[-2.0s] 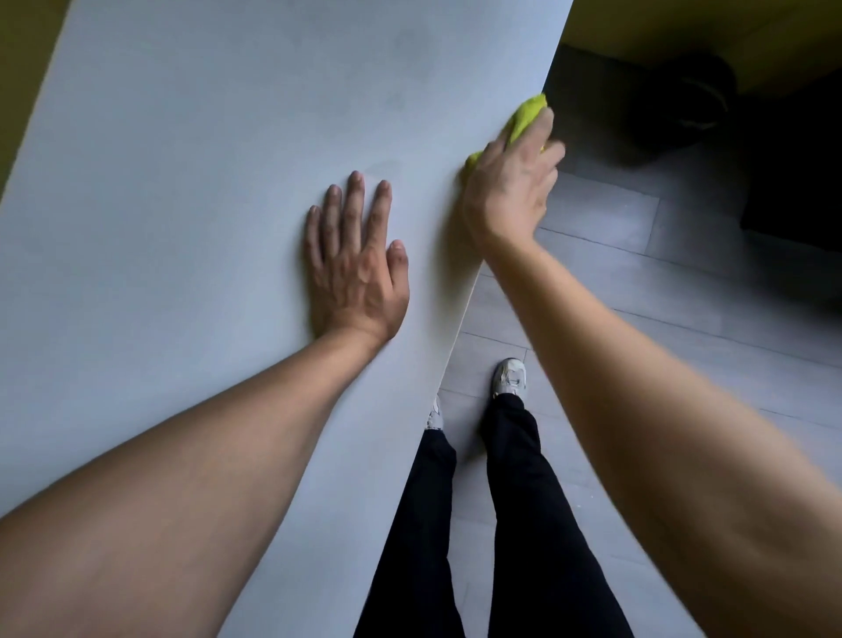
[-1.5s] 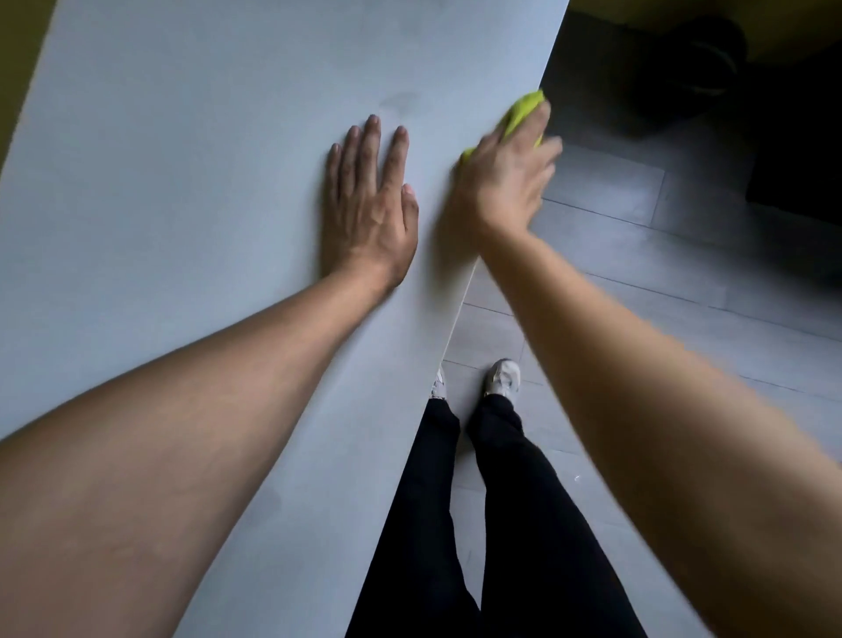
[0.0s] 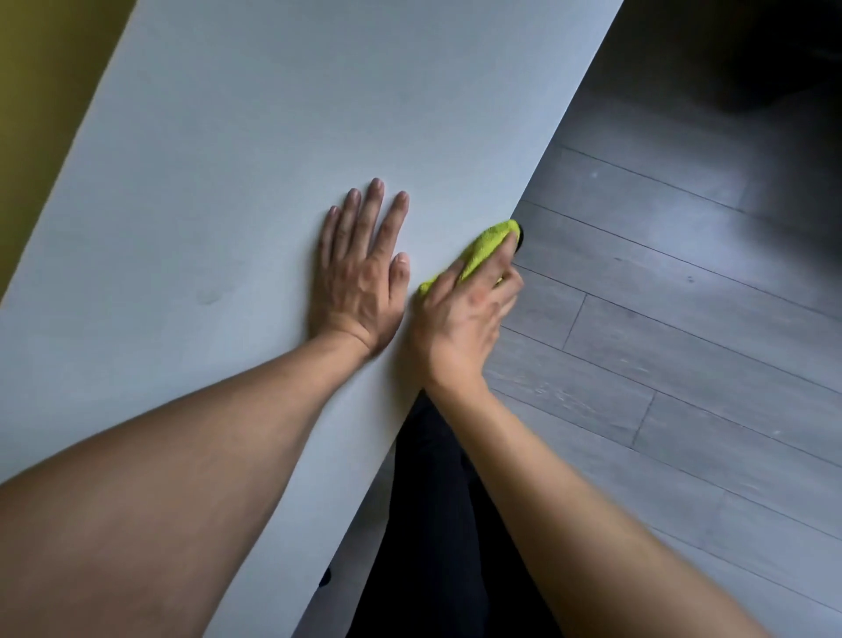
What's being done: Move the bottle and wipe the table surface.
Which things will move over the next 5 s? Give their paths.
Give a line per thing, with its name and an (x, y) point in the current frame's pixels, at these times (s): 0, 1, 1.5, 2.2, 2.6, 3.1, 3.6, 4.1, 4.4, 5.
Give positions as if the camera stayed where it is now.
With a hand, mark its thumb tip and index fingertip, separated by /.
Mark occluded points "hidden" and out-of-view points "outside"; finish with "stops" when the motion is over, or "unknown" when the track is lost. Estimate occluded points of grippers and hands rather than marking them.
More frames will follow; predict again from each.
yellow-green cleaning cloth with dark trim: (478, 257) (494, 227) (384, 438) (389, 430) (402, 400) (338, 526) (392, 410) outside (308, 579) outside
left hand: (397, 252)/(393, 193) (367, 310)/(372, 258) (295, 460)/(299, 407) (293, 461)/(300, 408) (284, 474)/(289, 424) (202, 618)/(206, 561) (205, 616)/(208, 562) (203, 620)/(204, 569) outside/(196, 588) outside
right hand: (458, 262)/(514, 233) (476, 239)/(531, 217) (359, 456)/(417, 419) (364, 441)/(420, 417) (379, 412)/(438, 391) (314, 538)/(370, 510) (382, 424)/(435, 403) outside (288, 594)/(342, 570) outside

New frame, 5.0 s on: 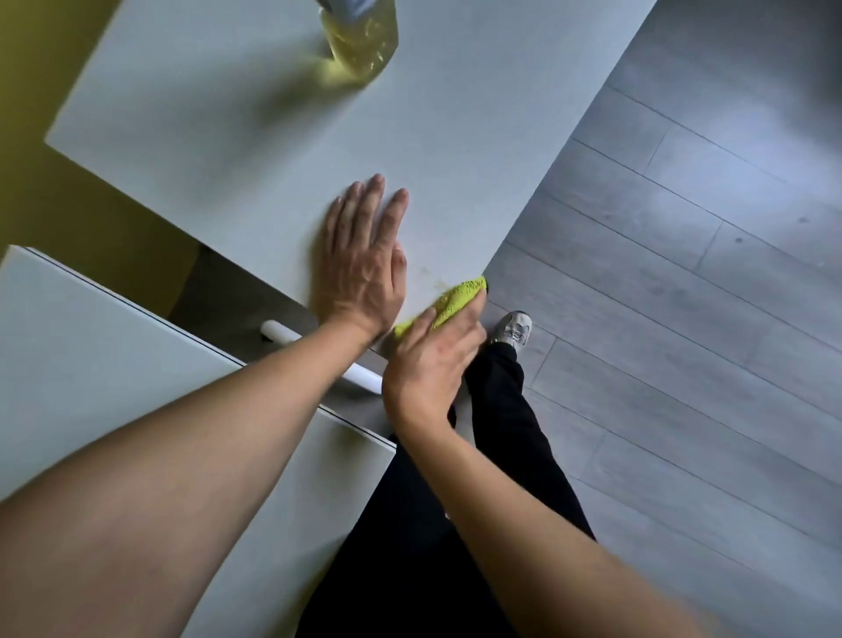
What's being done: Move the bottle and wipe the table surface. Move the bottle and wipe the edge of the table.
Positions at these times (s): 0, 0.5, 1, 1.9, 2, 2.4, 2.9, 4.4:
yellow-green cleaning cloth with dark trim: (450, 305) (537, 164) (527, 251) (380, 158) (358, 167) (310, 309) (435, 368) (224, 233)
left hand: (393, 239)/(396, 187) (392, 245)/(393, 194) (423, 269)/(398, 216) (476, 275)/(412, 272) (492, 275)/(424, 274) (477, 246)/(429, 277) (476, 231)/(439, 279) (456, 232)/(420, 269)
right hand: (430, 310)/(484, 291) (533, 162)/(570, 159) (529, 239)/(541, 237) (370, 148)/(367, 161) (354, 167)/(331, 180) (332, 310)/(275, 331) (435, 372)/(422, 393) (220, 239)/(212, 263)

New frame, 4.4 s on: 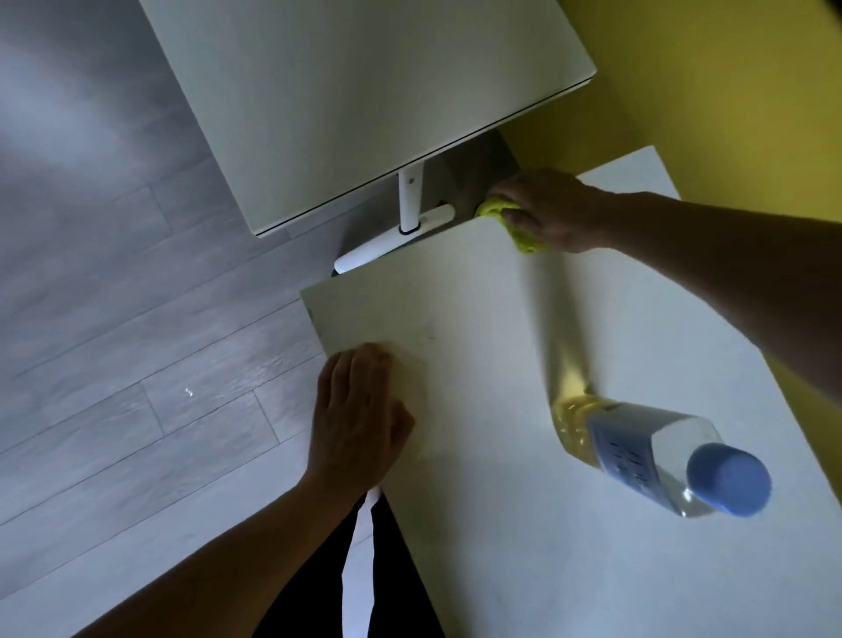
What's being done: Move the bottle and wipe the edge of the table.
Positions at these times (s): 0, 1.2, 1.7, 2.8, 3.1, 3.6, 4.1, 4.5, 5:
yellow-green cleaning cloth with dark trim: (510, 221) (634, 141) (682, 238) (757, 372) (758, 374) (759, 365) (755, 359) outside (772, 417)
left hand: (394, 398)/(382, 349) (497, 318)/(505, 274) (492, 320)/(502, 274) (500, 476)/(523, 443) (632, 536)/(661, 495) (673, 523)/(696, 478) (671, 519)/(697, 477) (667, 519)/(699, 484) (659, 524)/(686, 485)
right hand: (506, 215)/(495, 197) (647, 131)/(654, 131) (701, 240)/(712, 235) (775, 383)/(787, 374) (764, 388)/(779, 369) (768, 378)/(773, 364) (764, 373)/(772, 356) outside (797, 422)/(789, 417)

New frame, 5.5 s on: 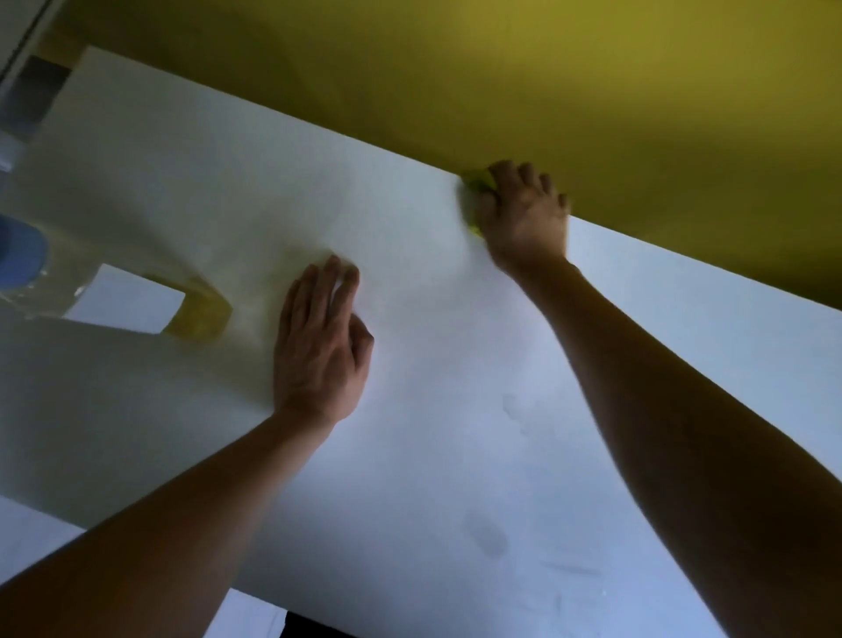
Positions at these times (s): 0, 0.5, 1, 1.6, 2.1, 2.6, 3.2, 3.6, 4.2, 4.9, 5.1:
yellow-green cleaning cloth with dark trim: (479, 193) (405, 168) (635, 246) (660, 253) (513, 211) (694, 255) (797, 295) (663, 264) (709, 274) (752, 292) (703, 281)
left hand: (348, 318)/(342, 265) (343, 315)/(334, 264) (501, 369)/(501, 313) (507, 373)/(505, 311) (508, 367)/(504, 308) (514, 363)/(506, 311) (668, 409)/(670, 357) (690, 422)/(699, 365) (695, 425)/(698, 364) stops
right hand: (487, 194)/(497, 187) (411, 170)/(426, 159) (651, 243)/(658, 241) (680, 260)/(678, 249) (526, 207)/(535, 197) (705, 259)/(710, 261) (825, 304)/(816, 296) (679, 256)/(679, 245) (725, 276)/(718, 275) (773, 292)/(765, 283) (723, 273)/(723, 259)

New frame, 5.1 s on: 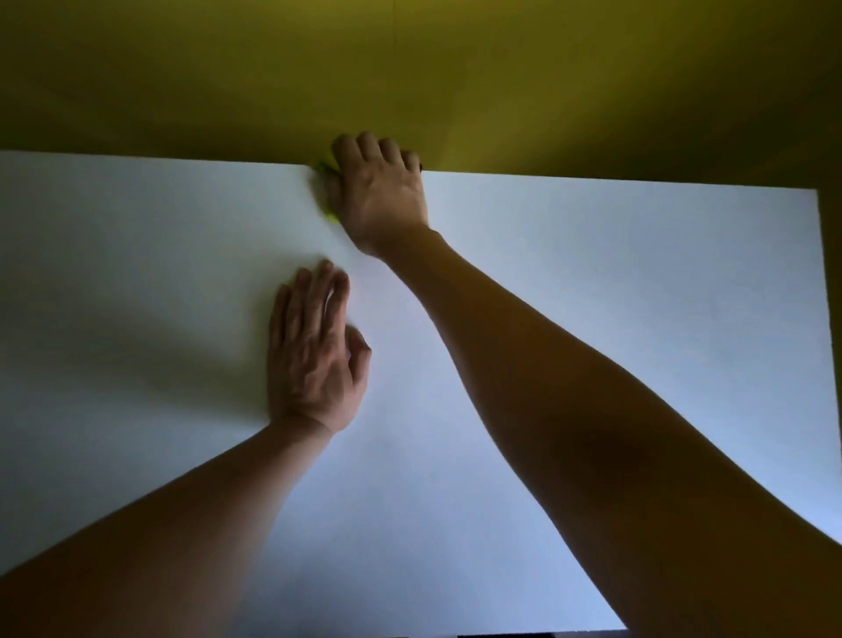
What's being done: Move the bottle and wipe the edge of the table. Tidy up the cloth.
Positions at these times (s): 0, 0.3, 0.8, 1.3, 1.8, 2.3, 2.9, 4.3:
yellow-green cleaning cloth with dark trim: (329, 185) (576, 177) (503, 183) (608, 179) (780, 180) (828, 263) (769, 446) (661, 506)
left hand: (347, 331)/(331, 272) (346, 321)/(331, 276) (604, 349)/(594, 294) (607, 342)/(602, 287) (608, 339)/(602, 284) (608, 341)/(605, 286) (654, 449)/(643, 432) (572, 517)/(613, 486)
right hand: (329, 172)/(348, 155) (592, 185)/(591, 176) (517, 173)/(520, 160) (624, 181)/(616, 178) (810, 178)/(784, 180) (824, 279)/outside (774, 459)/(767, 430) (722, 497)/(707, 486)

